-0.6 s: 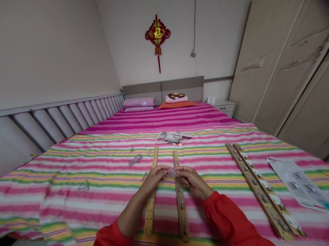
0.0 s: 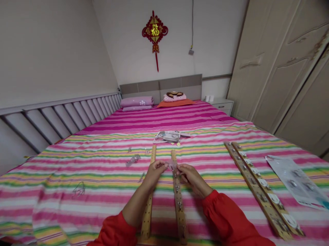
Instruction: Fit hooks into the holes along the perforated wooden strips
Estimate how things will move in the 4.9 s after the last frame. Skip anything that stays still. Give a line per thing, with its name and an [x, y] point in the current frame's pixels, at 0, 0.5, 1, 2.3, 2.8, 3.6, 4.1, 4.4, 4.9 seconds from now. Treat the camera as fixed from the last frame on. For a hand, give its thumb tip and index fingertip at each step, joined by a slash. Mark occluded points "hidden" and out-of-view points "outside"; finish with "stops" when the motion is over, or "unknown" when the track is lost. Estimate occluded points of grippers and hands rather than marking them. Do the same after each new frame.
clear adhesive hook: [173, 165] [174, 156] [174, 155] [174, 157] [175, 159] [174, 158] stops
left hand: [170, 164]/[167, 165] [174, 152]/[171, 153] [173, 154]/[171, 155] unknown
right hand: [177, 164]/[178, 172] [177, 156]/[179, 159] [177, 156]/[179, 159] [177, 156]/[180, 160] [177, 158]/[179, 159] [184, 165]/[186, 173] [195, 242]/[191, 239] [180, 245]/[180, 233] [186, 238]/[184, 231]

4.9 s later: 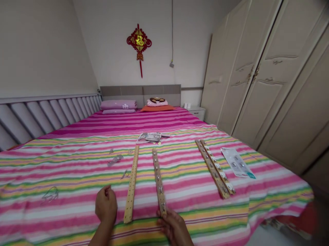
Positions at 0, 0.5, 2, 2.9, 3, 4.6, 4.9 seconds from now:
wooden strip with row of hooks: [158, 180] [180, 169] [203, 166] stops
light perforated wooden strip: [133, 181] [133, 181] [133, 181] [133, 181] [137, 182] [157, 187] [157, 187]
clear adhesive hook: [155, 152] [169, 143] [194, 144] stops
clear adhesive hook: [125, 174] [125, 174] [125, 174] [125, 174] [125, 174] [124, 173] [139, 176]
left hand: [110, 188]/[110, 186] [111, 188]/[111, 186] [111, 188]/[111, 185] [112, 189]/[114, 185] [112, 189]/[114, 186] [122, 176]/[120, 179] [136, 179]/[134, 182]
right hand: [162, 213]/[162, 210] [195, 202]/[192, 199] unknown

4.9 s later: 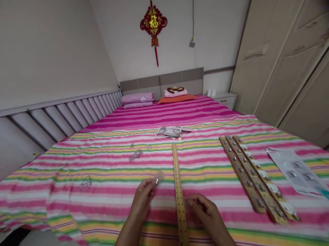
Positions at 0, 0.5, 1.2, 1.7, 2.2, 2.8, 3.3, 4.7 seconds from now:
clear adhesive hook: [159, 177] [179, 189] [184, 215] outside outside outside [172, 245] [172, 245]
left hand: [156, 181]/[153, 182] [175, 193]/[172, 196] [181, 214]/[180, 216] [176, 217]/[181, 226] [179, 217]/[183, 229] [183, 217]/[180, 230] [182, 217]/[179, 230] [135, 165]/[134, 165]
right hand: [189, 201]/[187, 204] [190, 198]/[189, 201] [188, 205]/[192, 215] [188, 226]/[195, 235] [184, 226]/[193, 235] [185, 225]/[194, 236] [186, 236]/outside unknown

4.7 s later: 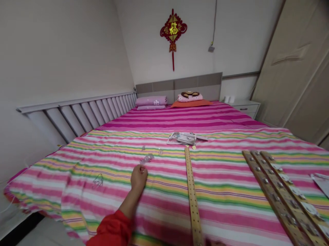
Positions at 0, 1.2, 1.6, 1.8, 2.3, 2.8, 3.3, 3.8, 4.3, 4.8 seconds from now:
clear adhesive hook: [143, 162] [139, 174] [146, 179] [151, 188] [195, 241] outside outside outside outside [198, 221]
clear adhesive hook: [147, 159] [141, 174] [148, 176] [156, 183] [149, 184] stops
clear adhesive hook: [145, 161] [140, 175] [147, 177] [155, 184] [147, 186] stops
left hand: [145, 169]/[145, 169] [136, 178]/[135, 178] [144, 181]/[144, 180] [154, 190]/[156, 188] [179, 231]/[184, 232] outside outside outside [201, 230]/[195, 219] [197, 215]/[190, 211]

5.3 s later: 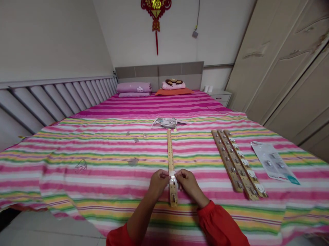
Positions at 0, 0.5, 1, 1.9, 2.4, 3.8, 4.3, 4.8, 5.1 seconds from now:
clear adhesive hook: [134, 161] [134, 161] [134, 161] [134, 163] [131, 164] [175, 194] [174, 172] [172, 164] [172, 165]
left hand: [172, 177]/[168, 176] [170, 177]/[168, 175] [170, 178]/[171, 175] [136, 162]/[135, 163] [131, 165]/[132, 165] [165, 191]/[172, 191] [171, 170]/[171, 168] [171, 161]/[168, 162] [171, 161]/[168, 162]
right hand: [175, 173]/[178, 178] [174, 173]/[178, 179] [173, 171]/[179, 179] [176, 167]/[178, 178] [165, 169]/[168, 175] [177, 187]/[180, 191] [178, 169]/[177, 172] [174, 161]/[175, 165] [174, 161]/[175, 165]

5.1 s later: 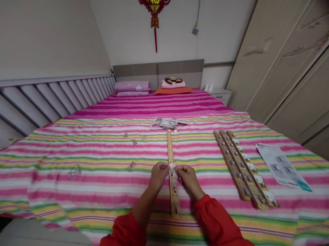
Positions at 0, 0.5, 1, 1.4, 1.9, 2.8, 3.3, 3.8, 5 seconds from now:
clear adhesive hook: [132, 166] [132, 166] [132, 166] [132, 166] [132, 166] [131, 166] [142, 174] [154, 183] [172, 174]
left hand: [171, 166]/[168, 167] [170, 167]/[168, 167] [170, 168]/[167, 166] [170, 167]/[167, 167] [169, 164]/[166, 167] [133, 163]/[132, 165] [141, 173]/[140, 169] [157, 180]/[153, 179] [171, 175]/[167, 174]
right hand: [174, 166]/[176, 170] [174, 166]/[176, 171] [174, 167]/[177, 171] [174, 172]/[177, 169] [174, 173]/[178, 169] [179, 168]/[180, 171] [180, 169]/[180, 171] [171, 184]/[173, 182] [176, 171]/[178, 177]

